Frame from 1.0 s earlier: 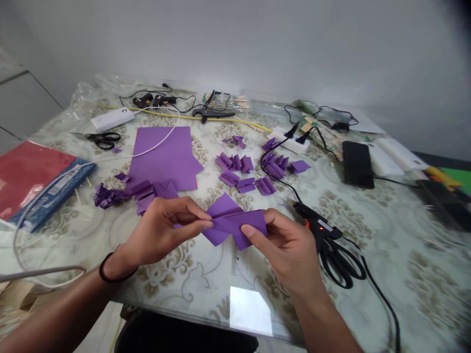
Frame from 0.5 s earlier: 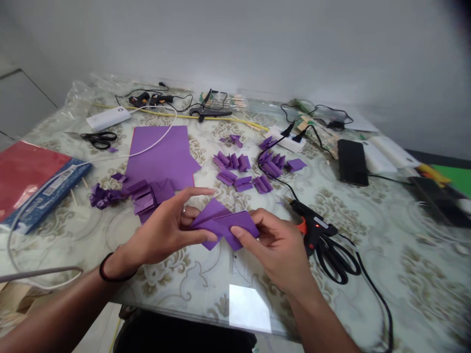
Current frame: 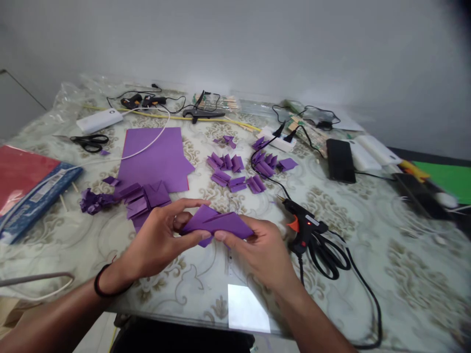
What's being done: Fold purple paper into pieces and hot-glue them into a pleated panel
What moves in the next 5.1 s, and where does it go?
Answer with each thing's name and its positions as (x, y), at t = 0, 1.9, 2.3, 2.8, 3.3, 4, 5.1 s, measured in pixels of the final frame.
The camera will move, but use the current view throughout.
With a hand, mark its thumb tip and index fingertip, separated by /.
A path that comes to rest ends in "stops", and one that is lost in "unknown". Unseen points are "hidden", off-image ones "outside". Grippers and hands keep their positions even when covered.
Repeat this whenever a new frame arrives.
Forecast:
folded purple paper: (216, 225) (205, 229) (205, 223) (215, 215) (214, 218) (223, 215) (236, 210)
left hand: (214, 232)/(211, 209) (211, 236)/(205, 244) (213, 229)/(210, 241) (211, 225)/(207, 236) (210, 226)/(206, 241) (212, 224)/(208, 236) (204, 214)/(199, 232)
right hand: (213, 231)/(215, 232) (230, 230)/(238, 243) (222, 221)/(228, 237) (224, 220)/(231, 231) (219, 223)/(220, 229) (219, 222)/(220, 227) (226, 216)/(232, 223)

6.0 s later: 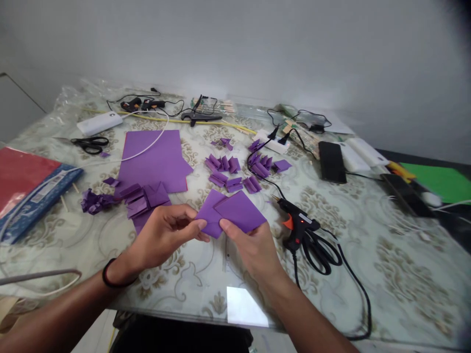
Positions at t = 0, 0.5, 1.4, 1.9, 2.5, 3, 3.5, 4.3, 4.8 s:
folded purple paper: (230, 213) (222, 217) (207, 228) (201, 223) (208, 209) (205, 218) (213, 215) (213, 223) (212, 232)
left hand: (210, 224)/(204, 232) (215, 228)/(215, 232) (206, 237)/(201, 243) (204, 234)/(183, 244) (188, 198)/(192, 183) (206, 224)/(202, 195) (170, 181)/(190, 178) (203, 223)/(199, 221) (209, 238)/(211, 222)
right hand: (218, 219)/(218, 223) (211, 225)/(212, 230) (213, 238)/(215, 241) (220, 229)/(228, 232) (232, 213)/(236, 219) (225, 218)/(227, 218) (234, 237)/(229, 249) (226, 223)/(230, 232) (225, 232)/(230, 239)

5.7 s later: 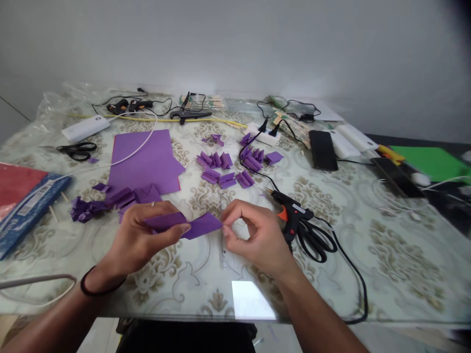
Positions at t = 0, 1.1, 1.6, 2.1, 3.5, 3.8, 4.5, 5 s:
folded purple paper: (187, 226) (200, 242) (198, 256) (205, 253) (206, 218) (203, 218) stops
left hand: (191, 224)/(185, 229) (196, 246)/(202, 248) (193, 258)/(203, 265) (185, 253)/(182, 256) (204, 251)/(207, 200) (198, 238)/(206, 204) (188, 220)/(203, 209) (181, 220)/(196, 220)
right hand: (223, 229)/(230, 232) (209, 241)/(202, 248) (204, 256)/(200, 261) (218, 248)/(213, 256) (219, 213)/(216, 212) (211, 220)/(209, 207) (220, 212)/(209, 206) (215, 234)/(210, 220)

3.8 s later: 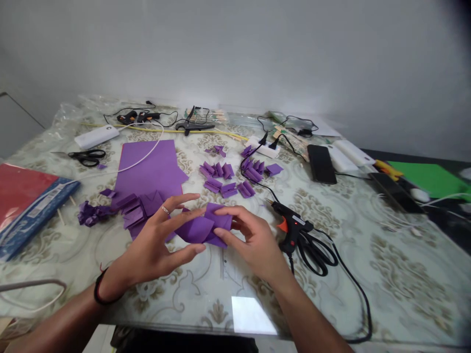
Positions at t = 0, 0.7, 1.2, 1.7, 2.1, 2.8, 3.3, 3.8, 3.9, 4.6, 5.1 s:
folded purple paper: (206, 226) (204, 226) (207, 229) (209, 234) (212, 228) (203, 223) (205, 225) (191, 243) (187, 250) (192, 275) (194, 269)
left hand: (202, 245)/(210, 211) (192, 227)/(207, 217) (186, 227)/(200, 227) (187, 242)/(200, 236) (189, 240)/(197, 234) (195, 232)/(185, 237) (191, 234)/(184, 241) (183, 230)/(187, 217) (194, 238)/(192, 201) (204, 246)/(212, 248) (201, 246)/(209, 230)
right hand: (214, 227)/(213, 215) (223, 220)/(212, 214) (218, 241)/(213, 228) (225, 240)/(221, 228) (228, 235)/(232, 230) (222, 234)/(228, 233) (219, 235)/(227, 225) (211, 244)/(219, 245) (207, 248)/(215, 249) (199, 258)/(211, 252) (210, 249)/(215, 247)

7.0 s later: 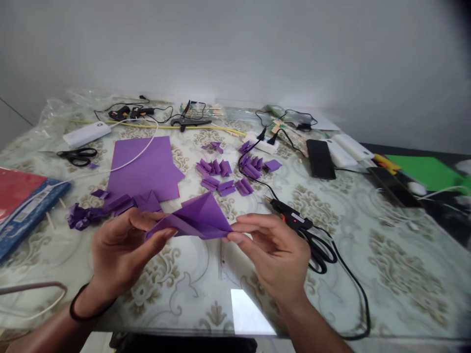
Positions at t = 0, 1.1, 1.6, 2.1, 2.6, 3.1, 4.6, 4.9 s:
folded purple paper: (193, 220) (191, 223) (188, 218) (193, 222) (191, 225) (186, 221) (185, 226) (182, 222)
left hand: (173, 228)/(159, 238) (186, 237)/(184, 230) (180, 229)/(177, 225) (186, 234)/(185, 236) (187, 233)/(181, 235) (183, 229)/(184, 224) (189, 234)/(186, 237) (183, 230)/(181, 225)
right hand: (225, 233)/(237, 221) (218, 237)/(220, 231) (217, 239)/(220, 223) (215, 235)/(217, 214) (216, 238)/(217, 238) (212, 238)/(212, 226) (210, 238)/(212, 248) (222, 230)/(210, 231)

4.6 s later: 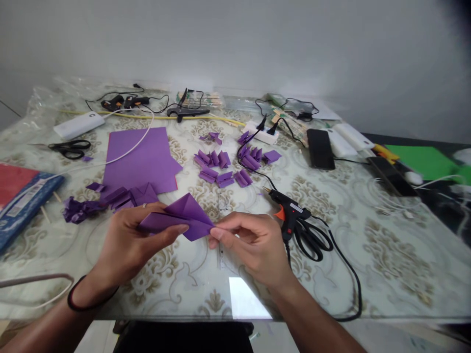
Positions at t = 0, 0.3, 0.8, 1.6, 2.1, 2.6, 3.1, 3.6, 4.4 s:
folded purple paper: (182, 218) (179, 214) (184, 217) (195, 215) (203, 219) (201, 244) (206, 263) (210, 262) (208, 267)
left hand: (186, 225)/(183, 228) (181, 222)/(178, 217) (185, 225)/(182, 222) (184, 218)/(178, 227) (187, 224)/(181, 226) (197, 244)/(199, 224) (190, 265)/(204, 247) (182, 263)/(195, 246) (189, 266)/(198, 235)
right hand: (208, 229)/(210, 239) (219, 221)/(208, 222) (201, 230)/(204, 238) (206, 224)/(206, 241) (201, 230)/(205, 242) (206, 233)/(199, 235) (204, 251)/(195, 249) (201, 258)/(199, 251) (211, 253)/(199, 248)

